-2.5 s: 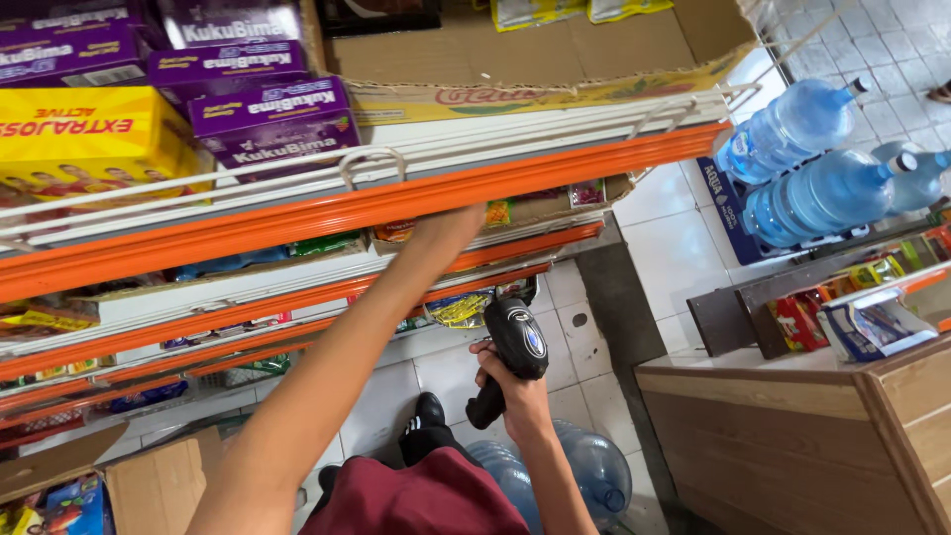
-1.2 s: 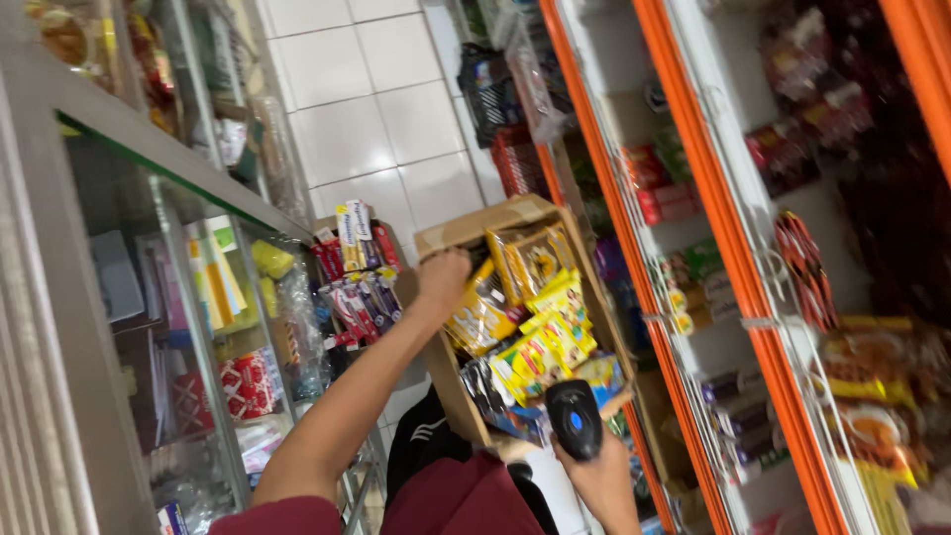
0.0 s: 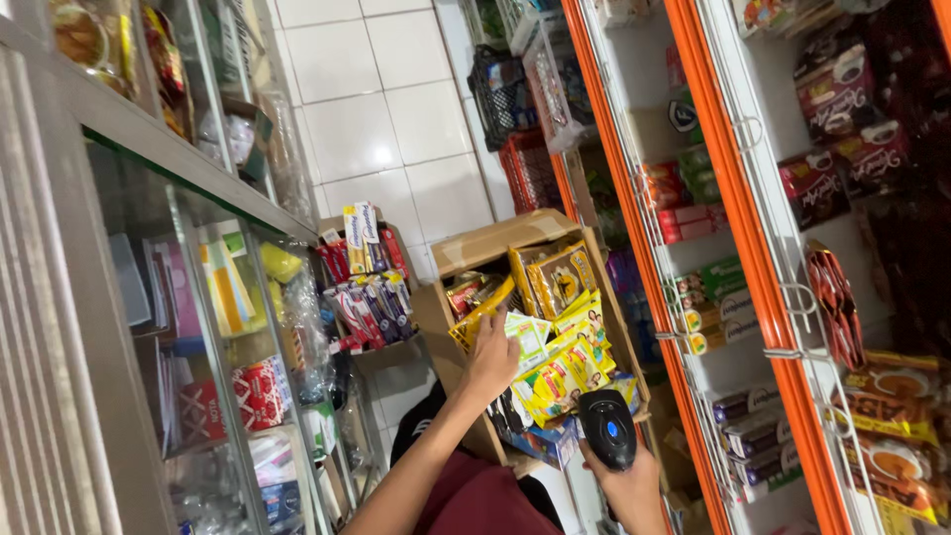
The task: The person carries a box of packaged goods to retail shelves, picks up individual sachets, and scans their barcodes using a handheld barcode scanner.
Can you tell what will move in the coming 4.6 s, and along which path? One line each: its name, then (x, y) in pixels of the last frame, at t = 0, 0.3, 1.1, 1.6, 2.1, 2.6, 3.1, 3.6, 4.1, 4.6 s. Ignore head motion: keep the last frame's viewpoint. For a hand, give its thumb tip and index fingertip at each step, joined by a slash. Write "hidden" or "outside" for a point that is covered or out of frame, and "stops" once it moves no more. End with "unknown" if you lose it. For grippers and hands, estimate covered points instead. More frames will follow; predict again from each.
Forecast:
black handheld barcode scanner: (608, 428) (612, 434) (531, 428) (530, 431) (533, 415) (537, 420) (521, 429) (520, 433) (592, 433) (663, 492)
bunch of green NutriSari sachets: (526, 336) (524, 334) (498, 336) (500, 337) (471, 321) (502, 325) (501, 327) (503, 327) (538, 366) (669, 453)
left hand: (514, 342)/(500, 306) (522, 350)/(498, 311) (487, 325)/(487, 312) (486, 324)/(485, 320) (445, 304)/(447, 295) (492, 309)/(500, 295) (494, 307)/(496, 305) (492, 300)/(499, 309) (540, 343)/(555, 333) (683, 428)/(697, 434)
right hand: (583, 446)/(595, 435) (585, 450)/(598, 442) (516, 455)/(527, 426) (515, 459)/(527, 437) (515, 440)/(525, 428) (515, 438)/(522, 434) (504, 454)/(520, 432) (515, 462)/(527, 433) (572, 429)/(574, 414) (644, 483)/(635, 471)

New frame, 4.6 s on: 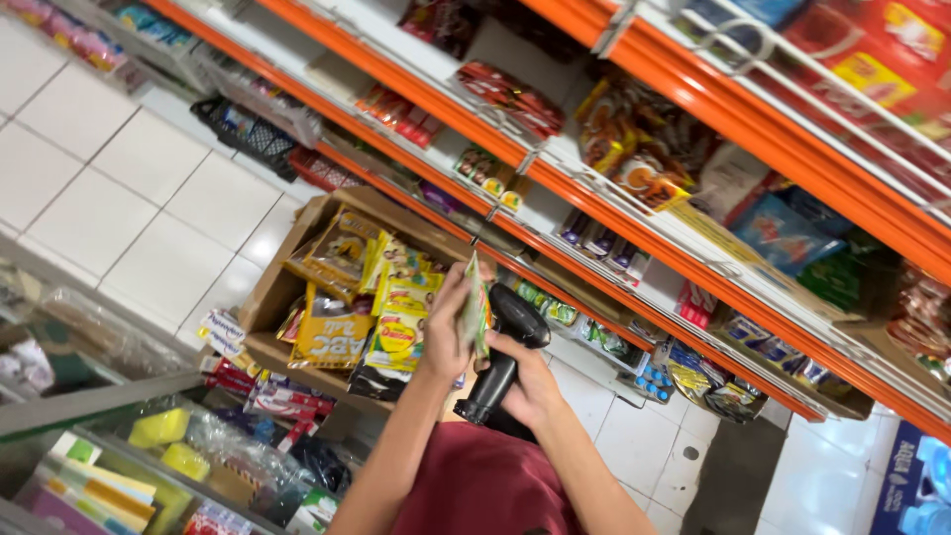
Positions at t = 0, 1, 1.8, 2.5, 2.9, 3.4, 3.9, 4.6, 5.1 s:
black handheld barcode scanner: (511, 330) (864, 422) outside outside outside (937, 469) (862, 422) (511, 363) (481, 313)
open cardboard box of sachets: (361, 305) (361, 305) (361, 305) (361, 305) (361, 305) (361, 305) (361, 305) (408, 311) (414, 316)
bunch of green NutriSari sachets: (474, 305) (814, 381) (923, 413) hidden hidden hidden hidden hidden hidden
left hand: (464, 280)/(481, 274) (817, 378)/(799, 352) (928, 418)/(917, 374) (914, 340)/(931, 325) (902, 337)/(931, 318) outside (811, 399)/(828, 388) (390, 392)/(370, 375) (393, 379)/(378, 368)
right hand: (491, 337)/(486, 335) (827, 409)/(843, 387) (931, 445)/(938, 436) (944, 476)/(935, 470) (935, 469)/(931, 466) (905, 452)/(908, 450) (828, 423)/(830, 409) (499, 393)/(505, 386) (479, 335)/(478, 307)

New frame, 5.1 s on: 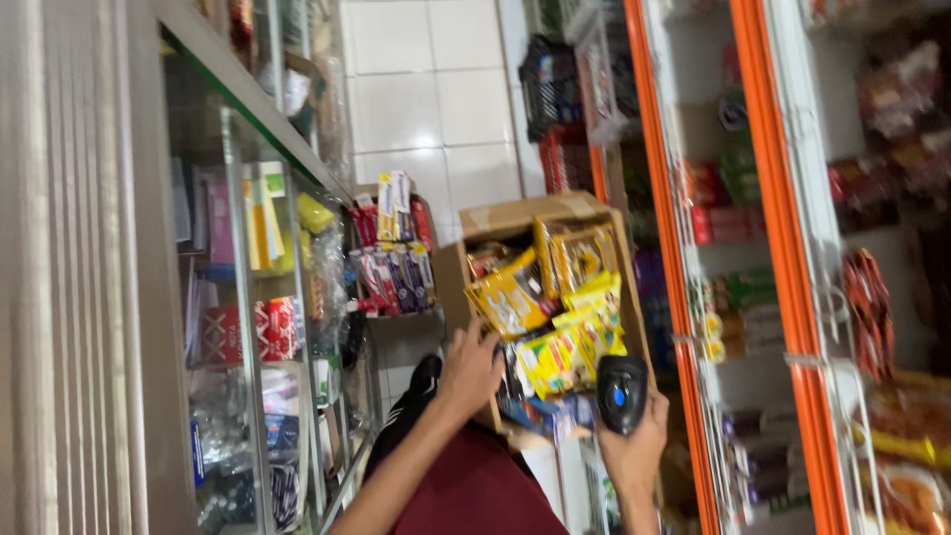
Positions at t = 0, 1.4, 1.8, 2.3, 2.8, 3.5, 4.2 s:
black handheld barcode scanner: (621, 394) (550, 320) (592, 346) (633, 388) (636, 414) (647, 458) (539, 412)
open cardboard box of sachets: (542, 320) (550, 270) (554, 292) (551, 320) (541, 330) (580, 323) (580, 323)
yellow Dancow sachet: hidden hidden hidden hidden (547, 368) (542, 366) (550, 315)
left hand: (500, 356)/(496, 334) (477, 261)/(476, 247) (472, 258)/(469, 241) (493, 280)/(474, 249) (506, 334)/(507, 315) (533, 360)/(531, 348) (573, 291)/(615, 317)
right hand: (601, 407)/(623, 387) (531, 333)/(545, 305) (570, 362)/(590, 330) (610, 405)/(635, 379) (616, 429)/(640, 406) (620, 456)/(643, 453) (505, 419)/(511, 414)

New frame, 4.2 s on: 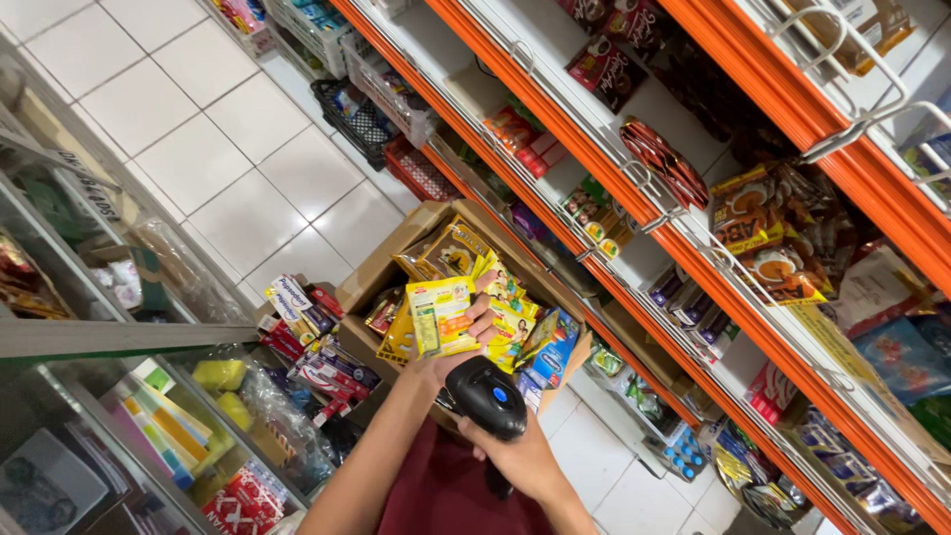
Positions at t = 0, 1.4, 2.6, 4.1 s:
black handheld barcode scanner: (487, 398) (768, 511) outside (612, 447)
yellow Dancow sachet: (443, 315) (758, 460) hidden hidden
left hand: (447, 282)/(495, 278) (752, 469)/(751, 420) outside (516, 330)/(557, 336)
right hand: (461, 426)/(467, 417) (728, 497)/(728, 493) outside/(825, 525) (591, 486)/(593, 460)

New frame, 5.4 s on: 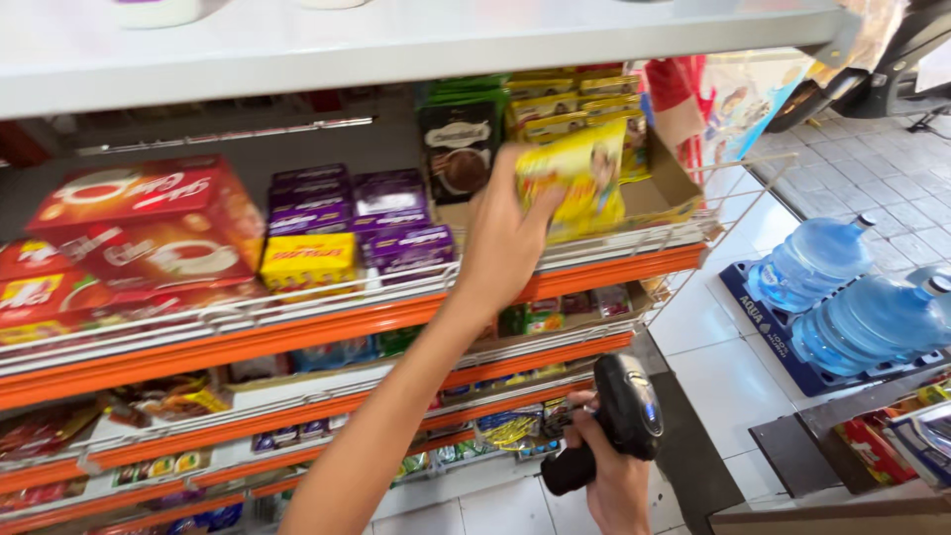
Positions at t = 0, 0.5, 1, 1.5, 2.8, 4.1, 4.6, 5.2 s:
black handheld barcode scanner: (621, 412) (611, 420) (463, 456) outside outside (650, 416) (649, 424) (482, 460)
yellow Dancow sachet: (574, 181) (619, 147) hidden hidden hidden hidden hidden hidden
yellow Dancow sachet: hidden hidden hidden outside outside (616, 191) (596, 134) hidden
left hand: (557, 189)/(539, 158) (609, 181)/(616, 117) (385, 494)/(385, 492) outside outside (603, 212)/(596, 191) (578, 179)/(624, 125) (367, 516)/(372, 504)
right hand: (579, 415)/(591, 400) (571, 428)/(573, 413) (448, 485)/(450, 477) outside outside (618, 419)/(621, 407) (616, 427)/(617, 420) (469, 496)/(467, 488)

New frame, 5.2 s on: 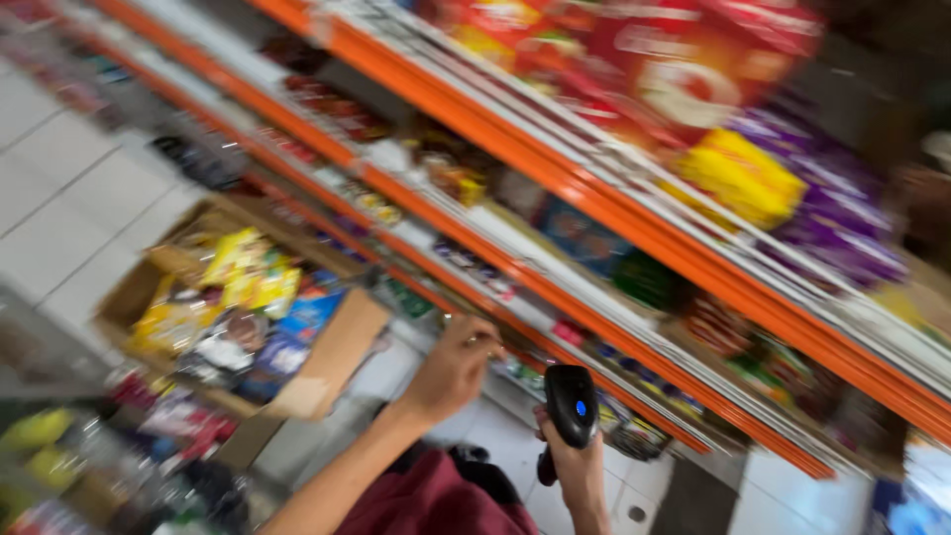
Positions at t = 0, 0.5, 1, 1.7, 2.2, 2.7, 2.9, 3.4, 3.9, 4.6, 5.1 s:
black handheld barcode scanner: (572, 406) (394, 361) (340, 360) (285, 349) (312, 346) (442, 328) (485, 342) (692, 445) (712, 488) (684, 419) (452, 324)
yellow Dancow sachet: hidden (255, 278) (238, 273) (275, 305) (323, 308) (387, 316) (433, 328) (649, 370) outside hidden hidden
left hand: (483, 359)/(496, 357) (296, 298)/(255, 264) (254, 302)/(249, 270) (277, 327)/(278, 295) (318, 332)/(325, 308) (370, 337)/(384, 299) (417, 363)/(435, 326) (643, 353)/(652, 325) outside (760, 350)/(781, 346) (268, 303)/(252, 284)
right hand: (541, 418)/(541, 411) (370, 383)/(373, 376) (333, 383)/(345, 354) (304, 374)/(292, 339) (331, 368)/(322, 337) (419, 332)/(420, 321) (449, 345)/(465, 329) (632, 422)/(662, 417) (670, 457)/(687, 464) (642, 408)/(650, 401) (426, 344)/(431, 324)

